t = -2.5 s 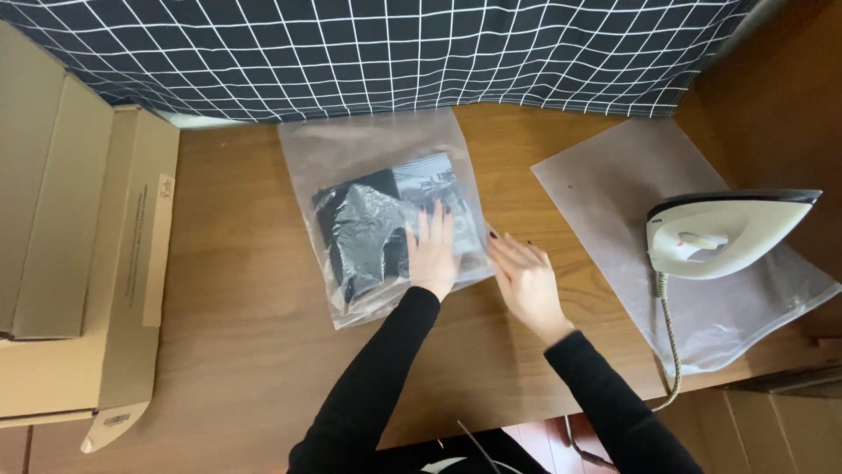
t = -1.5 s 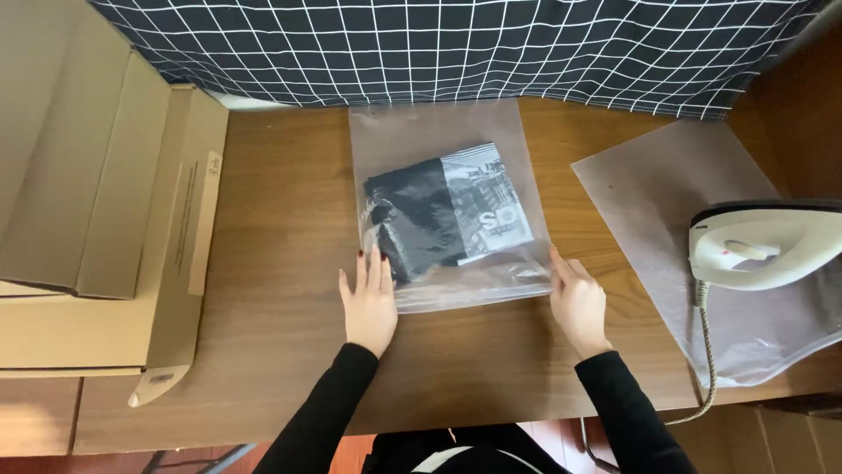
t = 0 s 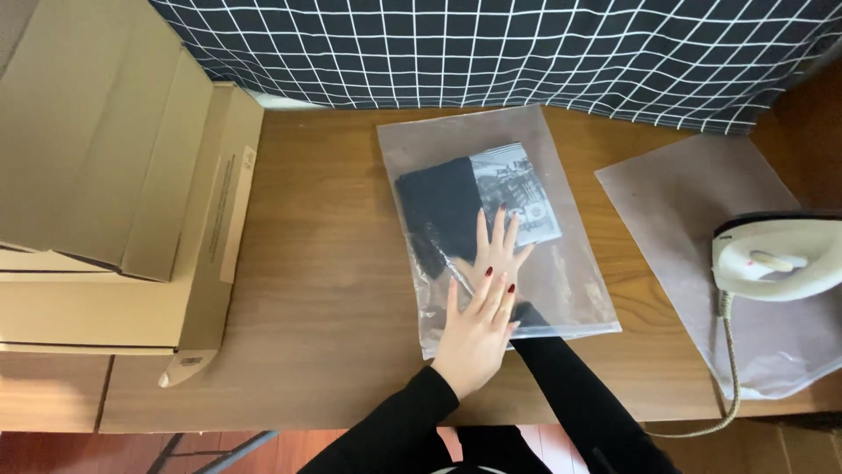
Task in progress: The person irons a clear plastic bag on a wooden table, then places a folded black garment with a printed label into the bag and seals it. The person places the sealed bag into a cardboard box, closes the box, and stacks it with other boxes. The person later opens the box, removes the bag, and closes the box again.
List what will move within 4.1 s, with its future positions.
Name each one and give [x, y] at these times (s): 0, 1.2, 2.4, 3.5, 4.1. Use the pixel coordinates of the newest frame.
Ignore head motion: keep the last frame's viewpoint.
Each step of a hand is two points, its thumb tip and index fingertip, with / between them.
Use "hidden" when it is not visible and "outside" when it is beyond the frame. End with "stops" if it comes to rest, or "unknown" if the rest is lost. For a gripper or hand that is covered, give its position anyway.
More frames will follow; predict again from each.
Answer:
clear plastic zip bag: [489, 230] [474, 224] [477, 212] [474, 222] [475, 233]
folded black printed garment: [474, 208] [461, 156] [461, 151] [466, 172] [466, 172]
left hand: [516, 324]/[513, 288] [466, 259]/[454, 224] [448, 184]/[436, 155] [429, 205]/[409, 172] [395, 319]/[406, 289]
right hand: [450, 256]/[480, 210] [529, 278]/[519, 266] [504, 173]/[520, 143] [518, 238]/[538, 207] [571, 327]/[588, 299]

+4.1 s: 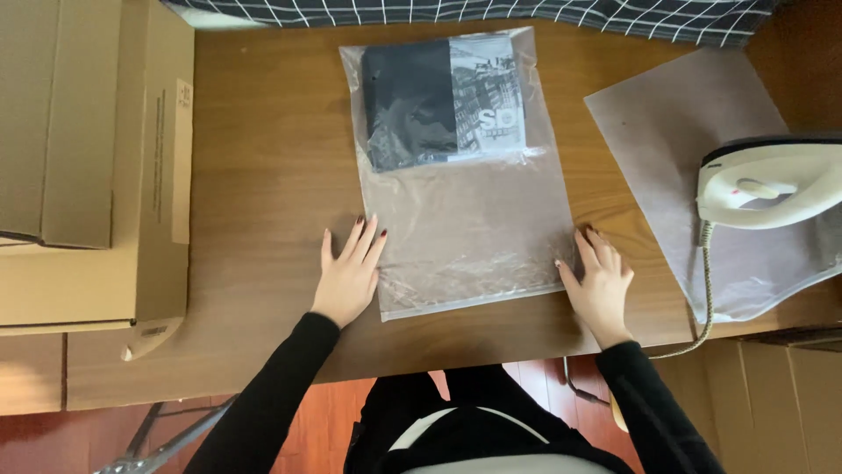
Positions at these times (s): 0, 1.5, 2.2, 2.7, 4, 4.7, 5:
clear plastic zip bag: [458, 171] [466, 165] [469, 172] [458, 198] [453, 206] [474, 204] [456, 239]
folded black printed garment: [443, 103] [443, 103] [442, 121] [448, 200] [446, 208] [463, 200] [450, 233]
left hand: [376, 269]/[386, 237] [383, 211]/[394, 212] [364, 215]/[364, 231] [364, 178]/[354, 181] [395, 280]/[377, 223] [334, 192]/[345, 195] [357, 183]/[360, 187]
right hand: [559, 265]/[577, 236] [607, 238]/[601, 194] [573, 227]/[562, 228] [544, 170]/[549, 172] [532, 274]/[538, 221] [629, 176]/[627, 187] [551, 178]/[550, 176]

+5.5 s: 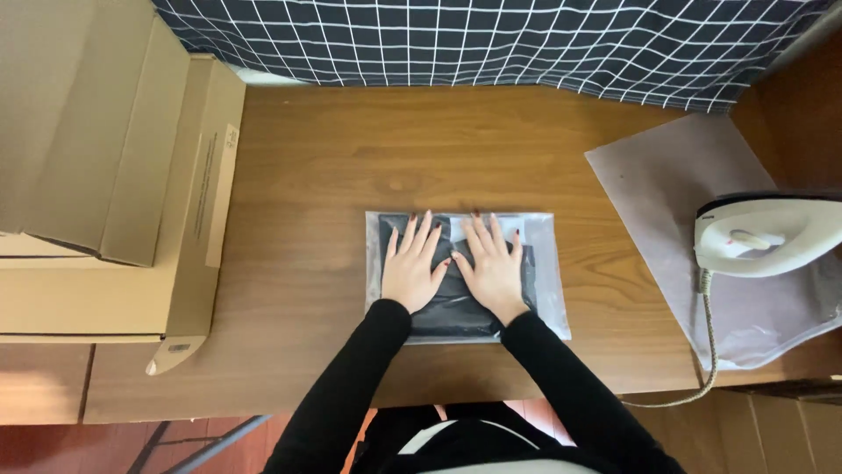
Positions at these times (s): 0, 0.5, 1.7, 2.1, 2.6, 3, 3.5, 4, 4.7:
clear plastic zip bag: [463, 276] [460, 278] [432, 249] [395, 246] [289, 237] [289, 236] hidden hidden hidden
folded black printed garment: [455, 276] [455, 277] [429, 252] [392, 246] [288, 237] [285, 234] hidden hidden hidden
left hand: [447, 260]/[438, 228] [402, 258]/[376, 227] [357, 270]/[338, 255] [400, 259]/[386, 225] [298, 250]/[272, 223] [355, 236]/[328, 204] [723, 406]/[740, 389] outside outside
right hand: [455, 253]/[464, 223] [526, 252]/[551, 225] [478, 260]/[500, 227] [412, 257]/[440, 213] [305, 240]/[316, 195] [361, 248]/[373, 208] outside outside outside

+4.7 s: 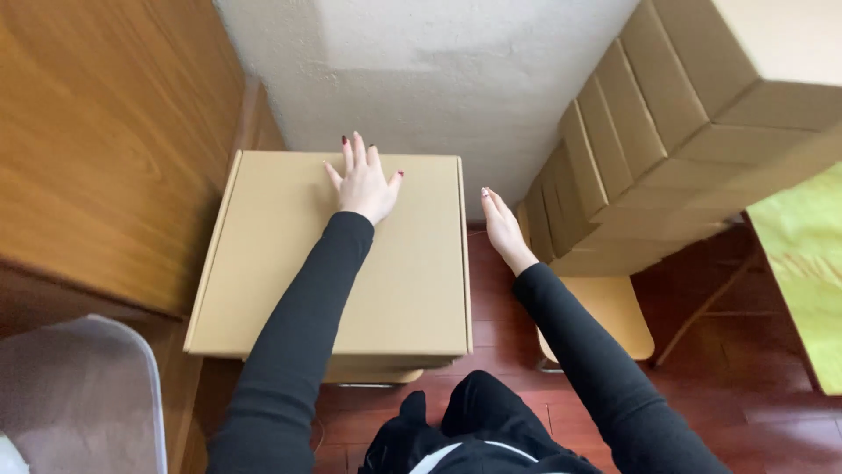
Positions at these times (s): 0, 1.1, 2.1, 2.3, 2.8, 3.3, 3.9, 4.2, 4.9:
cardboard box with hinged lid: hidden [367, 170] [361, 175] [367, 164] [374, 138] [411, 112] [472, 140] [456, 382] outside
left hand: [397, 173]/[373, 150] [358, 152]/[341, 152] [357, 162]/[349, 167] [356, 147]/[347, 155] [310, 112]/[295, 133] [316, 60]/[290, 100] [375, 271]/[373, 246] outside outside
right hand: [483, 192]/[485, 189] [399, 179]/[413, 191] [396, 182]/[403, 195] [391, 168]/[400, 180] [411, 123]/[413, 150] [468, 83]/[460, 101] [523, 61]/[510, 70] [491, 204]/[460, 222] outside

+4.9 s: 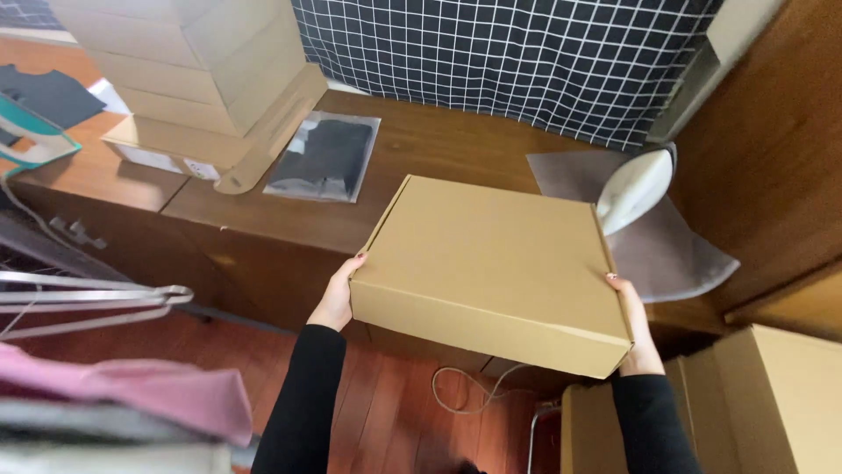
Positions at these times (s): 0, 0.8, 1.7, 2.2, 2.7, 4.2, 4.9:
cardboard box with hinged lid: [487, 267] [458, 169] [458, 168] [450, 167] [447, 127] [451, 156] [458, 152]
left hand: [367, 257]/[375, 248] [385, 146]/[377, 142] [367, 130]/[362, 142] [370, 129]/[352, 163] [355, 14]/[353, 28] [403, 18]/[390, 19] [308, 173]/[286, 186]
right hand: [604, 271]/[599, 272] [495, 132]/[517, 149] [483, 147]/[503, 163] [465, 129]/[496, 156] [528, 101]/[552, 58] [533, 45]/[559, 35] [338, 101]/[338, 88]

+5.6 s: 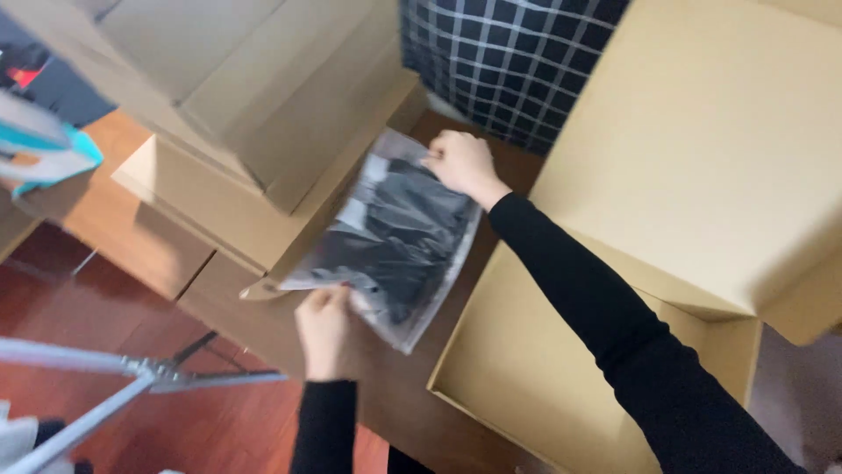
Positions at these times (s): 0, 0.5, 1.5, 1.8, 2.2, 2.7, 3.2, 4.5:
clear plastic zip bag: [392, 240] [659, 368] [598, 363] [609, 370] [609, 370] [609, 370] [609, 370] hidden
folded black printed garment: [392, 241] [637, 360] [597, 359] [606, 363] [606, 363] [606, 363] [606, 363] hidden
cardboard box with hinged lid: [618, 323] [618, 323] [618, 323] [618, 323] [601, 318] [648, 281] [645, 315] [620, 323]
left hand: [344, 298]/[350, 297] [520, 310]/[524, 310] [583, 331]/[573, 289] [596, 279]/[615, 243] [570, 139]/[554, 140] [595, 132]/[592, 124] [573, 220]/[552, 235] [474, 347]/[500, 300]
right hand: [426, 162]/[433, 166] [814, 401]/[807, 411] [634, 359]/[664, 333] [769, 352]/[829, 339] outside outside outside outside

